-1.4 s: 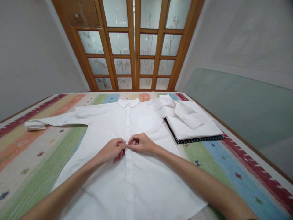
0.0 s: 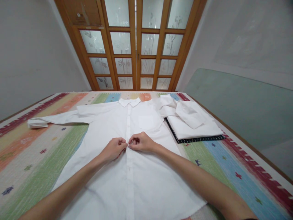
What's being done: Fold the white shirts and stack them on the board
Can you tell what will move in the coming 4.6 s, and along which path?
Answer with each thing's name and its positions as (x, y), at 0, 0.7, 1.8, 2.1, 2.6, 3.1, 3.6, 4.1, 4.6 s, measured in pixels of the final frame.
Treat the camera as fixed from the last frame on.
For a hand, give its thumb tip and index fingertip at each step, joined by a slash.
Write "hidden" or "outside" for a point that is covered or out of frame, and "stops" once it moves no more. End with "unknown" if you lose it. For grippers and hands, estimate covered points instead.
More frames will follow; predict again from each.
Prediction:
left hand: (129, 145)/(126, 148) (131, 145)/(126, 149) (127, 146)/(125, 149) (128, 146)/(126, 149) (128, 145)/(125, 149) (126, 145)/(127, 149) (123, 146)/(124, 144) (124, 154)/(128, 142) (128, 152)/(132, 142)
right hand: (130, 147)/(129, 146) (130, 147)/(131, 147) (131, 146)/(130, 147) (131, 146)/(131, 147) (131, 146)/(130, 145) (128, 147)/(130, 146) (128, 148)/(130, 145) (135, 165)/(131, 148) (139, 187)/(134, 158)

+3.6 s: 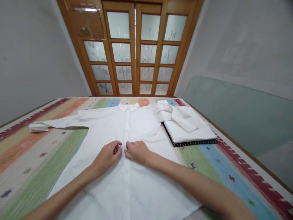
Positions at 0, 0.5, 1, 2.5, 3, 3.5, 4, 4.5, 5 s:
left hand: (121, 149)/(123, 147) (122, 157)/(126, 146) (125, 155)/(130, 145) (132, 150)/(131, 147) (131, 150)/(133, 144) (131, 151)/(135, 142) (131, 151)/(135, 143) (130, 150)/(133, 144) (128, 151)/(130, 149)
right hand: (126, 151)/(128, 148) (132, 167)/(129, 151) (136, 190)/(132, 161) (164, 137)/(160, 137) (163, 136)/(159, 134) (163, 138)/(159, 138) (171, 153)/(166, 153) (172, 154)/(166, 154) (148, 139)/(148, 134)

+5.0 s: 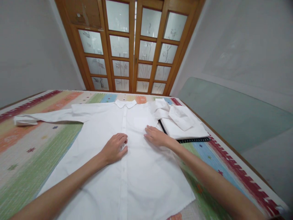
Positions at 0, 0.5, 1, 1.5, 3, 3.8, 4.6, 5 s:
white long-sleeved button-up shirt: (124, 143) (125, 143) (125, 143) (125, 142) (124, 149) stops
left hand: (126, 147)/(127, 146) (126, 147)/(127, 145) (126, 147)/(128, 145) (126, 147)/(128, 145) (124, 175)/(124, 172) (124, 172)/(122, 175) stops
right hand: (145, 136)/(145, 131) (145, 123)/(150, 119) (140, 127)/(146, 119) (139, 130)/(143, 121) (124, 182)/(129, 181) (130, 173)/(128, 174) (130, 171)/(126, 173) (128, 170)/(126, 174)

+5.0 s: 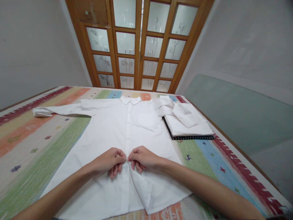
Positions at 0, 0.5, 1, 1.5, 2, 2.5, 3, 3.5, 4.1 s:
left hand: (129, 161)/(125, 165) (127, 159)/(126, 163) (133, 160)/(125, 165) (128, 163)/(125, 166) (129, 162)/(124, 165) (129, 162)/(123, 164) (127, 162)/(122, 166) (122, 160)/(125, 165) (105, 146)/(103, 137)
right hand: (131, 160)/(129, 163) (132, 159)/(130, 164) (130, 154)/(130, 164) (133, 163)/(128, 164) (132, 162)/(128, 164) (129, 162)/(129, 165) (132, 161)/(129, 163) (128, 162)/(130, 162) (124, 171)/(122, 165)

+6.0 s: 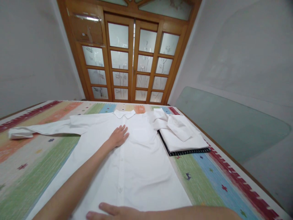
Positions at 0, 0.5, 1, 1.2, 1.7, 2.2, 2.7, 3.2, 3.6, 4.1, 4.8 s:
left hand: (127, 134)/(127, 129) (126, 133)/(127, 128) (125, 133)/(126, 128) (125, 133)/(126, 128) (125, 133)/(126, 128) (125, 133)/(126, 129) (128, 128)/(117, 111) (116, 123)/(118, 121) (121, 125)/(121, 123) (111, 119)/(113, 122) (96, 115)/(97, 123)

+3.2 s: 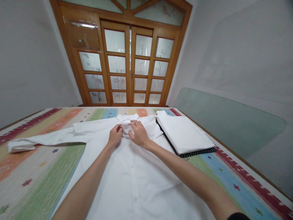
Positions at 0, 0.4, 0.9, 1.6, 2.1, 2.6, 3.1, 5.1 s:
left hand: (122, 129)/(123, 126) (128, 129)/(127, 127) (116, 124)/(118, 128) (102, 121)/(103, 129) (94, 123)/(93, 123) (90, 131)/(88, 131) (89, 135)/(89, 132) (92, 132)/(87, 126)
right hand: (130, 131)/(127, 125) (146, 127)/(140, 126) (148, 124)/(144, 123) (146, 125)/(145, 121) (145, 125)/(146, 119) (146, 125)/(152, 120) (151, 120)/(153, 115) (135, 125)/(139, 122)

